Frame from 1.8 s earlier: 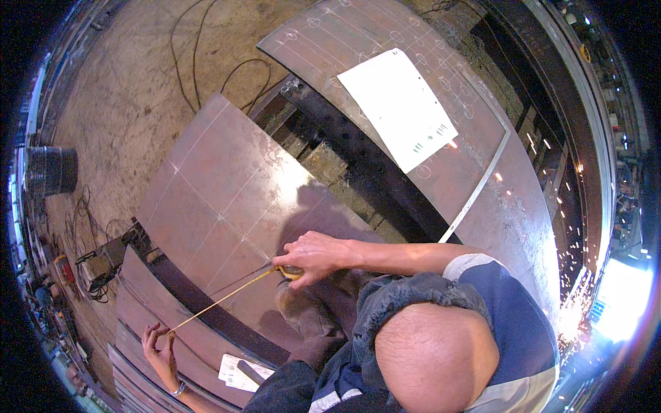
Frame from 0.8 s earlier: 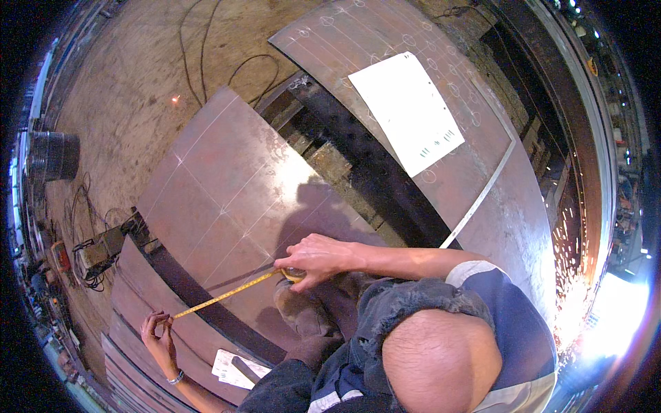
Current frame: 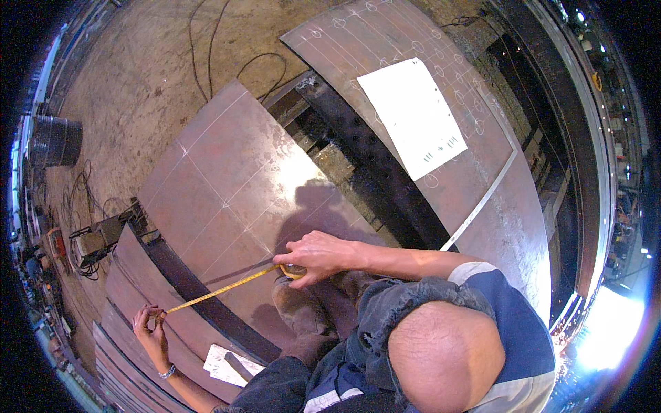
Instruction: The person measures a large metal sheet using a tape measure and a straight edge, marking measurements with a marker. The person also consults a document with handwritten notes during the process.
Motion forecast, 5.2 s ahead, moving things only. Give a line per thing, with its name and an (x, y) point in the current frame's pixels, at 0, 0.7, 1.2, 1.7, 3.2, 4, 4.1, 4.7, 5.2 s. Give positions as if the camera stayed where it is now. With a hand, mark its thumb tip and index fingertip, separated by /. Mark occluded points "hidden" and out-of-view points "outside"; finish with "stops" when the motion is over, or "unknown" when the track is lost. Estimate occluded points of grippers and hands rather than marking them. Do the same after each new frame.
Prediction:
yellow tape measure: (292, 271) (293, 272) (295, 271) (351, 179) (300, 225) (304, 214) stops
left hand: (162, 315)/(158, 314) (162, 315)/(159, 314) (156, 318)/(152, 316) (121, 350)/(118, 349) (153, 192)/(152, 186) (147, 192)/(146, 181) (147, 191)/(147, 180) (152, 201)/(151, 193) (142, 208)/(140, 203)
right hand: (295, 288)/(287, 263) (295, 289)/(284, 263) (298, 287)/(282, 260) (357, 199)/(348, 165) (301, 204)/(323, 201) (227, 72)/(227, 63) (223, 69)/(221, 61) (245, 91)/(238, 89) (241, 88)/(237, 84)

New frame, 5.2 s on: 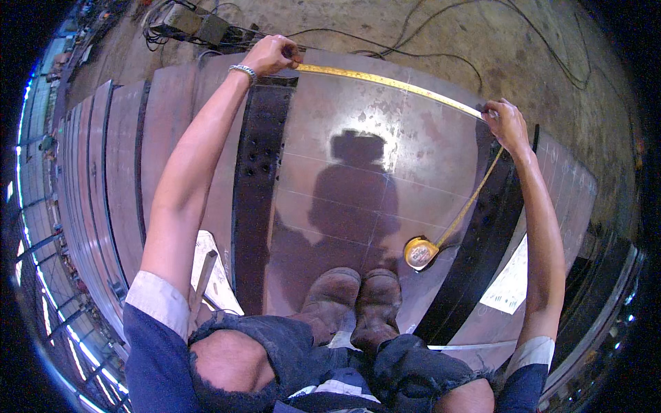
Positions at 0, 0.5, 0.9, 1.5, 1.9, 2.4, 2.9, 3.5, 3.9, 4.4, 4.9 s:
white paper sheet with table and green marks: (510, 281) (510, 281) (510, 281) (510, 281) (510, 281) (510, 281) (510, 281) (518, 274) (520, 269) (519, 268) (503, 244)
right hand: (488, 114)/(487, 106) (484, 113)/(485, 108) (481, 115)/(481, 108) (479, 114)/(481, 108) (479, 113)/(483, 106) (526, 136)/(529, 123) (540, 224)/(549, 213) (539, 229)/(548, 219) (542, 224)/(549, 210) (543, 222)/(546, 210) (529, 201)/(528, 195)

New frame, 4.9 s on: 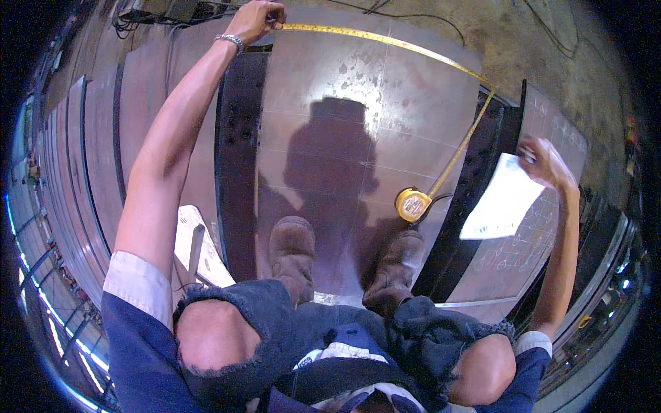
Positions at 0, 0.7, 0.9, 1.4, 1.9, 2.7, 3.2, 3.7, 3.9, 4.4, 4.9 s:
yellow tape measure: (412, 204) (423, 210) (425, 207) (416, 216) (417, 205) (418, 205) (413, 210) (412, 210) (415, 208) (409, 214) (419, 210)
white paper sheet with table and green marks: (502, 198) (361, 166) (365, 193) (368, 189) (341, 218) (346, 188) (342, 190) (342, 188) (342, 191) (347, 211) (356, 199)
small white chalk marker: hidden (385, 88) (379, 97) (357, 132) (365, 136) (389, 146) (403, 152) (413, 152) (408, 156) (413, 182) hidden
right hand: (525, 157)/(524, 152) (367, 106)/(363, 102) (370, 136)/(366, 129) (339, 161)/(338, 163) (367, 156)/(372, 152) (397, 108)/(411, 109) (390, 163)/(401, 163) (395, 156)/(404, 151) (393, 161)/(400, 152) (399, 191)/(411, 184) (414, 164)/(419, 148)

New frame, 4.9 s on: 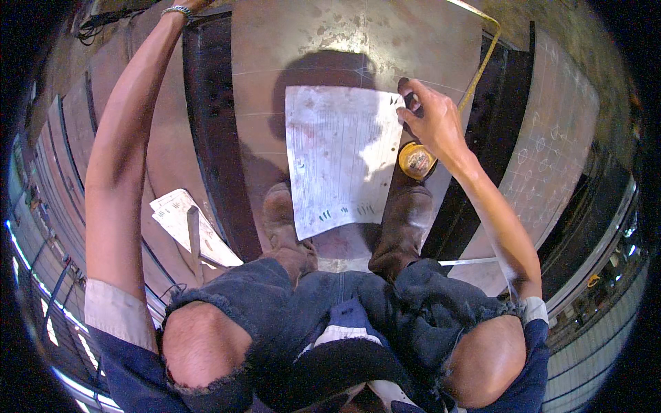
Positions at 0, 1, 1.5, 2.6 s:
right hand: (403, 110)/(407, 91) (419, 60)/(418, 50) (441, 2)/outside outside

